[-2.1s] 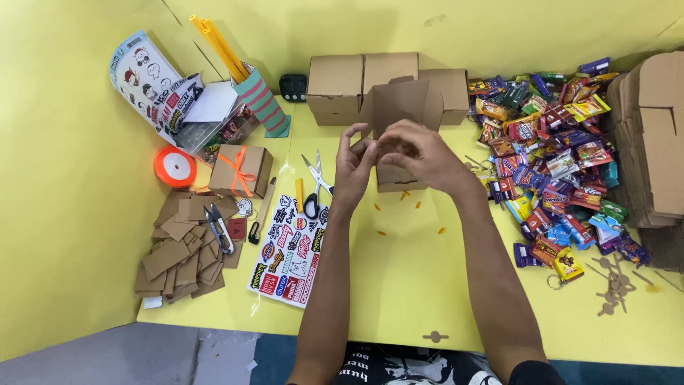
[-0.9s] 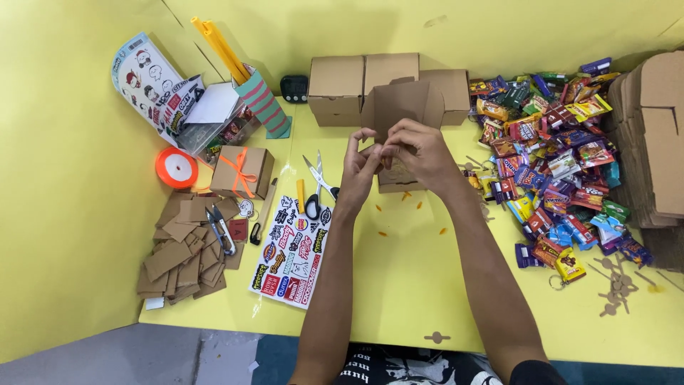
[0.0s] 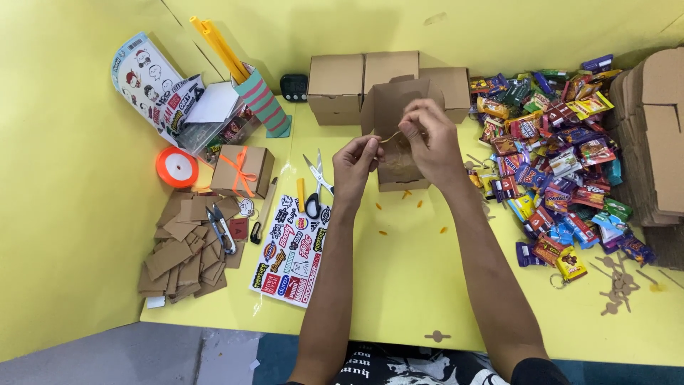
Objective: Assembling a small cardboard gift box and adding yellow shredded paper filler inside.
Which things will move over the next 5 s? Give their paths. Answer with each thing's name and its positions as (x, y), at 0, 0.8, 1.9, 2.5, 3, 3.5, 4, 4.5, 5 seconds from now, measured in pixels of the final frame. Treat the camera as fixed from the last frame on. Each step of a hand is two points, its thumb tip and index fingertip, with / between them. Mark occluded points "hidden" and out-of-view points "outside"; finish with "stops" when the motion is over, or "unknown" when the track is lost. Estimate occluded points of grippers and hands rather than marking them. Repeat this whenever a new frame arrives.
yellow twisted paper piece: (388, 138) (389, 133) (383, 135) (387, 138) (383, 135) (375, 147) (390, 133) (383, 136) (382, 134)
left hand: (374, 141)/(380, 136) (380, 143)/(385, 143) (370, 138)/(377, 140) (382, 144)/(388, 147) (386, 146)/(389, 130) (377, 139)/(383, 137) (379, 140)/(383, 140) (375, 139)/(378, 138) (380, 135)/(384, 136)
right hand: (400, 120)/(401, 126) (399, 120)/(396, 127) (395, 128)/(388, 135) (393, 127)/(387, 135) (387, 135)/(381, 139) (387, 142)/(383, 118) (401, 123)/(398, 127) (390, 132)/(387, 136) (385, 133)/(386, 132)

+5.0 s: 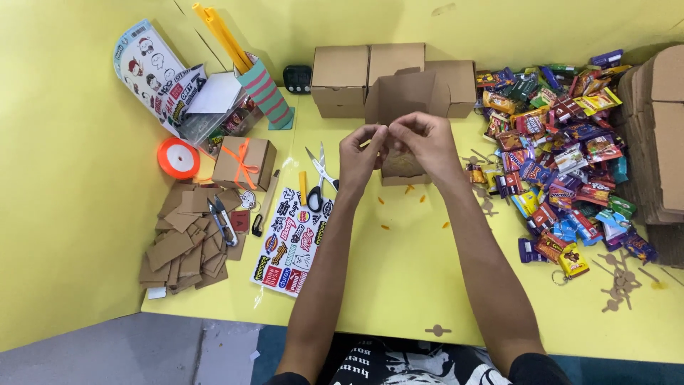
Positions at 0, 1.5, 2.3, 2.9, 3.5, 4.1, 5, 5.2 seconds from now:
yellow twisted paper piece: (387, 127) (386, 124) (391, 123) (398, 141) (401, 135) hidden hidden hidden
yellow twisted paper piece: (446, 225) (446, 225) (446, 225) (446, 225) (438, 184) (429, 132) (414, 139) (413, 133)
left hand: (385, 128)/(389, 129) (374, 119)/(381, 125) (381, 117)/(382, 116) (396, 141)/(395, 132) (394, 128)/(398, 125) (420, 134)/(431, 123) (406, 134)/(414, 131) (408, 134)/(413, 126)
right hand: (389, 126)/(390, 126) (398, 121)/(392, 123) (410, 127)/(400, 120) (447, 193)/(446, 188) (445, 215)/(444, 214) (432, 139)/(427, 136) (423, 137)/(414, 139) (420, 132)/(414, 136)

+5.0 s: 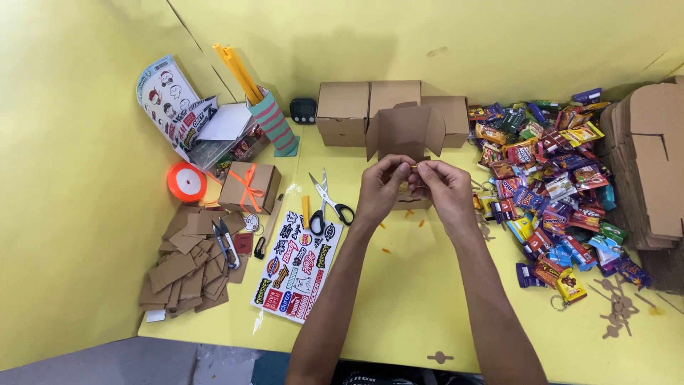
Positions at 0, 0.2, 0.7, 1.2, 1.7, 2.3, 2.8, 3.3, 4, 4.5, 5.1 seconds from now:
yellow twisted paper piece: (414, 167) (412, 161) (407, 149) (419, 143) (434, 129) (423, 148) (431, 146) (434, 147) (412, 156) (403, 167) (393, 164)
left hand: (406, 162)/(413, 159) (408, 163)/(412, 155) (404, 152)/(406, 138) (416, 151)/(420, 142) (418, 144)/(430, 141) (418, 152)/(425, 147) (424, 163)/(427, 153) (421, 165)/(426, 163) (402, 166)/(406, 167) (393, 170)/(395, 172) (381, 166)/(385, 175)
right hand: (422, 165)/(413, 167) (418, 161)/(413, 164) (416, 147)/(411, 150) (428, 131)/(421, 134) (451, 110)/(443, 116) (425, 148)/(423, 146) (441, 131)/(438, 130) (448, 127)/(446, 127) (421, 145)/(415, 147) (416, 152)/(406, 142) (404, 158)/(397, 161)

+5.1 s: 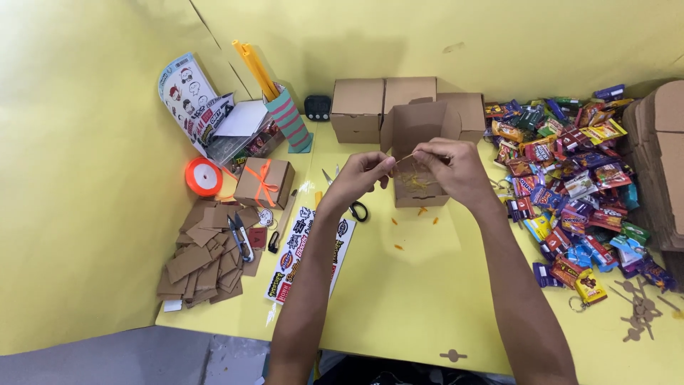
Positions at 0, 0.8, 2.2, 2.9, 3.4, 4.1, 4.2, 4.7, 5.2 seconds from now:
yellow twisted paper piece: (404, 158) (389, 161) (402, 159) (402, 162) (405, 159) (410, 164) (410, 165) stops
left hand: (392, 161)/(396, 170) (386, 148)/(392, 149) (388, 166)/(393, 169) (389, 163)/(392, 165) (397, 160)/(398, 145) (395, 176)/(398, 192) (395, 175)/(397, 188) (399, 173)/(400, 185) (405, 171)/(412, 175)
right hand: (415, 153)/(408, 155) (395, 163)/(389, 156) (420, 155)/(412, 148) (419, 162)/(413, 160) (413, 157)/(405, 155) (432, 150)/(425, 144) (447, 157)/(431, 146) (410, 170)/(401, 168) (411, 170)/(405, 158)

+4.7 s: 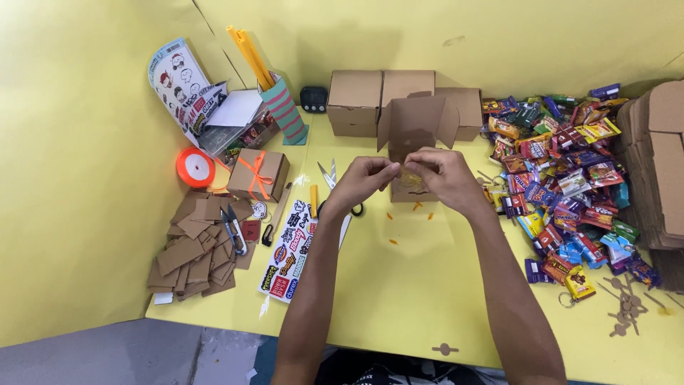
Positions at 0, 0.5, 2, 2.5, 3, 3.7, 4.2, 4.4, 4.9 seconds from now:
left hand: (397, 168)/(398, 179) (403, 165)/(409, 170) (394, 163)/(396, 164) (396, 164)/(400, 165) (393, 171)/(401, 165) (391, 159)/(398, 169) (394, 159)/(401, 161) (397, 160)/(403, 163) (385, 162)/(390, 165)
right hand: (408, 164)/(399, 163) (409, 164)/(404, 152) (400, 167)/(395, 153) (404, 167)/(400, 152) (419, 144)/(412, 145) (413, 141)/(408, 131) (420, 152)/(414, 150) (414, 152)/(414, 135) (425, 144)/(419, 144)

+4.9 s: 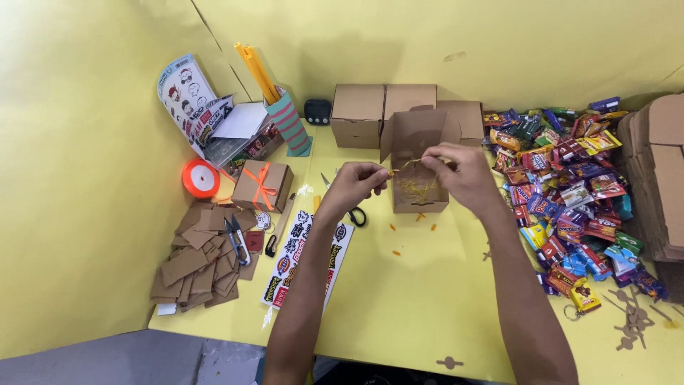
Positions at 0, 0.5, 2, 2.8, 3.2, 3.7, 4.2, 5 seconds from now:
yellow twisted paper piece: (406, 165) (390, 160) (421, 185) hidden hidden hidden hidden hidden
yellow twisted paper piece: (433, 227) (433, 227) (433, 227) (429, 221) (440, 201) (441, 159) (427, 168) (422, 168)
left hand: (386, 173)/(391, 176) (341, 146)/(350, 152) (410, 175)/(415, 164) (389, 182)/(388, 177) (389, 169)/(389, 168) (431, 165)/(434, 164) (419, 168)/(422, 169) (414, 167)/(419, 170)
right hand: (425, 156)/(420, 156) (436, 168)/(430, 164) (445, 181)/(439, 177) (434, 224)/(429, 222) (445, 198)/(441, 200) (441, 162)/(434, 163) (432, 170)/(428, 169) (426, 170)/(421, 170)

